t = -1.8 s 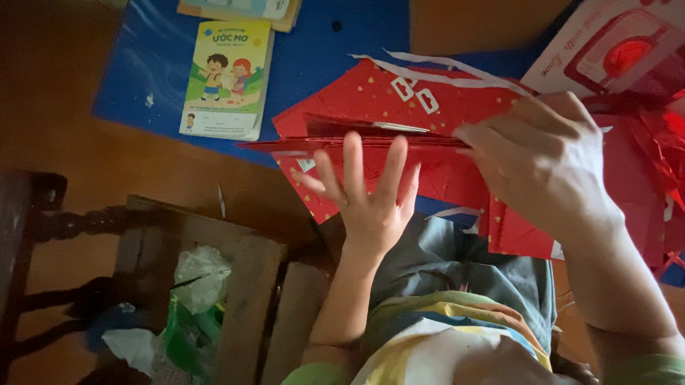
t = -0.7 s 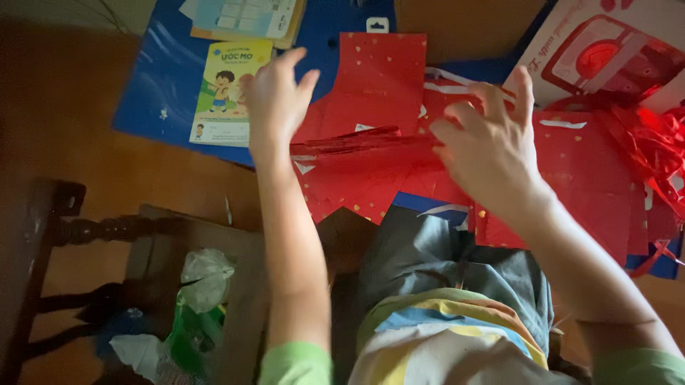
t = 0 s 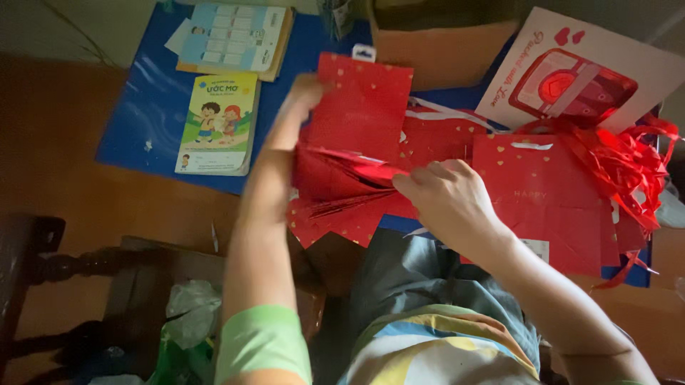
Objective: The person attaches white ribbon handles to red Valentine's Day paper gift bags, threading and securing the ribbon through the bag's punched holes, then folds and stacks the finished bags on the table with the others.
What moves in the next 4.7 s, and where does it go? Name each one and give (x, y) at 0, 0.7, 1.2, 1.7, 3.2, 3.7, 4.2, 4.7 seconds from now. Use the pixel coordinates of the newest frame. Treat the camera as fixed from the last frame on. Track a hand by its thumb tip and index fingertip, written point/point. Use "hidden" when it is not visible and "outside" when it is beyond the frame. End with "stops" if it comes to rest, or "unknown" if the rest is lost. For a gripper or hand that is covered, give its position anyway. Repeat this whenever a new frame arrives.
stack of red Valentine's gift bags with white hang tags: (348, 180) (348, 180) (365, 146) (343, 160) (331, 184) (358, 191) stops
red gift bag with barcode sticker: (538, 201) (538, 201) (538, 201) (538, 201) (538, 201) (524, 207) (517, 232) (495, 232)
pile of flat red gift bags with gold hearts: (462, 236) (462, 236) (462, 236) (462, 236) (462, 236) (462, 236) (456, 202) (539, 280)
left hand: (346, 77)/(336, 78) (401, 143)/(399, 140) (370, 159)/(359, 133) (384, 151)/(383, 132) (390, 204)/(390, 177) (513, 295)/(528, 233) (468, 283)/(513, 262) (453, 300)/(480, 232)
right hand: (424, 206)/(402, 180) (409, 158)/(406, 147) (421, 153)/(459, 89) (404, 159)/(416, 129) (401, 176)/(397, 156) (544, 226)/(553, 202) (572, 188)/(582, 164) (555, 231)/(564, 224)

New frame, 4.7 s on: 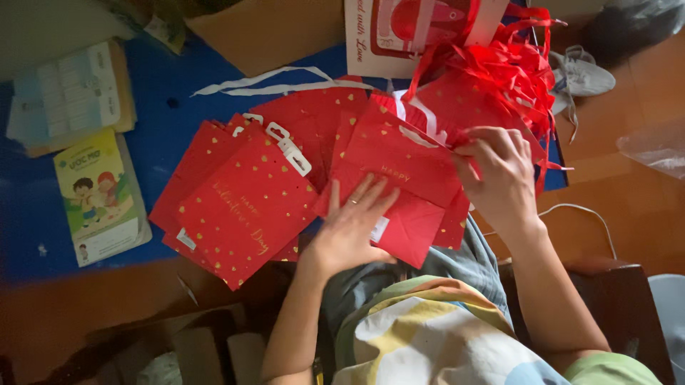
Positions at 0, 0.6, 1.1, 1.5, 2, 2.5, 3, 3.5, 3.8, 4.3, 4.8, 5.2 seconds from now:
red gift bag with barcode sticker: (396, 187) (364, 173) (358, 170) (358, 175) (360, 179) (366, 172) stops
white ribbon handle: (418, 138) (410, 160) (403, 163) (391, 175) (395, 190) (400, 180) (403, 174) (408, 161) (415, 163) (418, 152) (394, 161) (413, 189)
white ribbon handle: (417, 107) (417, 107) (417, 107) (417, 107) (427, 186) (441, 200) hidden hidden hidden hidden hidden hidden
left hand: (393, 265)/(393, 188) (416, 173)/(408, 145) (400, 160)/(395, 144) (385, 174)/(388, 158) (405, 177)/(404, 171) (397, 161)/(394, 162) (407, 157)/(403, 155) (407, 153)/(403, 153) (421, 162)/(416, 155) (423, 159)/(410, 155) (398, 155)/(400, 146) (399, 176)/(405, 157)
right hand: (458, 158)/(462, 149) (451, 201)/(447, 187) (437, 142)/(433, 115) (447, 142)/(445, 119) (432, 177)/(431, 171) (433, 169)/(432, 161) (436, 169)/(435, 159) (436, 164)/(436, 155) (438, 165)/(436, 157) (436, 166)/(433, 160) (435, 167)/(435, 160) (441, 164)/(432, 159)

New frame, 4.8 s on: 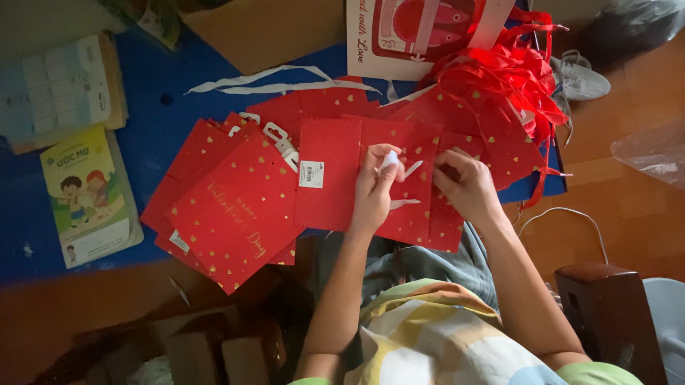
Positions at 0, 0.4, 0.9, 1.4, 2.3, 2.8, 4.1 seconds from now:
red gift bag with barcode sticker: (364, 178) (365, 178) (364, 179) (362, 179) (367, 178) (378, 156) (377, 156)
white ribbon handle: (393, 166) (412, 196) (414, 219) (413, 218) (390, 197) (372, 154) (369, 154)
left hand: (398, 161)/(400, 151) (399, 182)/(405, 164) (421, 163)/(418, 159) (415, 165)/(414, 156) (378, 162)/(378, 150) (415, 173)/(410, 168) (425, 173)/(410, 181)
right hand: (433, 172)/(434, 166) (440, 170)/(431, 165) (437, 171)/(430, 165) (436, 167)/(433, 164) (433, 162)/(435, 159) (450, 161)/(440, 144) (435, 180)/(436, 164)

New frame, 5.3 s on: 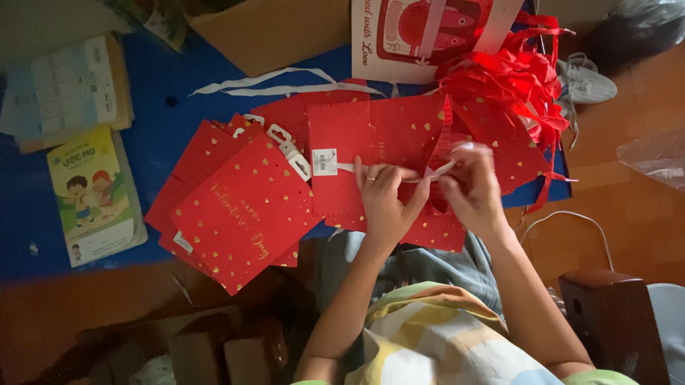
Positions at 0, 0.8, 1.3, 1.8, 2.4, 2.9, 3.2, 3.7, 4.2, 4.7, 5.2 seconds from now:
white ribbon handle: (412, 178) (436, 175) (440, 175) (441, 173) (443, 172) (440, 173) (442, 172) (437, 174) (442, 173) (454, 175) (446, 179)
left hand: (427, 180)/(413, 182) (426, 182)/(413, 181) (428, 181)/(414, 180) (430, 181)/(416, 178) (432, 184)/(421, 177) (423, 181)/(419, 177) (422, 181)/(420, 177) (420, 182)/(421, 176) (423, 184)/(423, 178) (426, 186)/(430, 177) (430, 191)/(436, 181)
right hand: (445, 180)/(450, 162) (443, 176)/(444, 172) (445, 173)/(450, 167) (448, 173)/(454, 168) (447, 180)/(446, 168) (449, 180)/(451, 162) (447, 185)/(446, 174) (449, 180)/(442, 174) (452, 187)/(441, 168) (453, 192)/(448, 173) (453, 191)/(447, 180)

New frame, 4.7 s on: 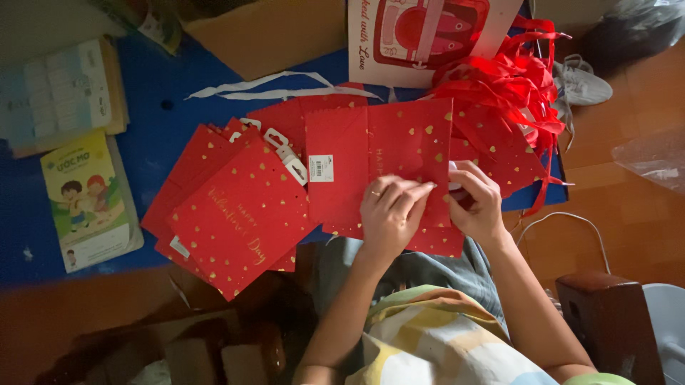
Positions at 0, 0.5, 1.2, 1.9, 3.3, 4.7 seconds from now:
white ribbon handle: (452, 180) (444, 184) (433, 189) hidden hidden (338, 100)
left hand: (424, 191)/(427, 183) (428, 196)/(434, 186) (429, 192)/(416, 168) (430, 183)/(433, 147) (435, 189)/(443, 170) (294, 134)/(302, 96)
right hand: (451, 196)/(446, 177) (451, 195)/(445, 184) (451, 190)/(441, 179) (452, 192)/(440, 180) (452, 193)/(438, 181) (416, 114)/(410, 106)

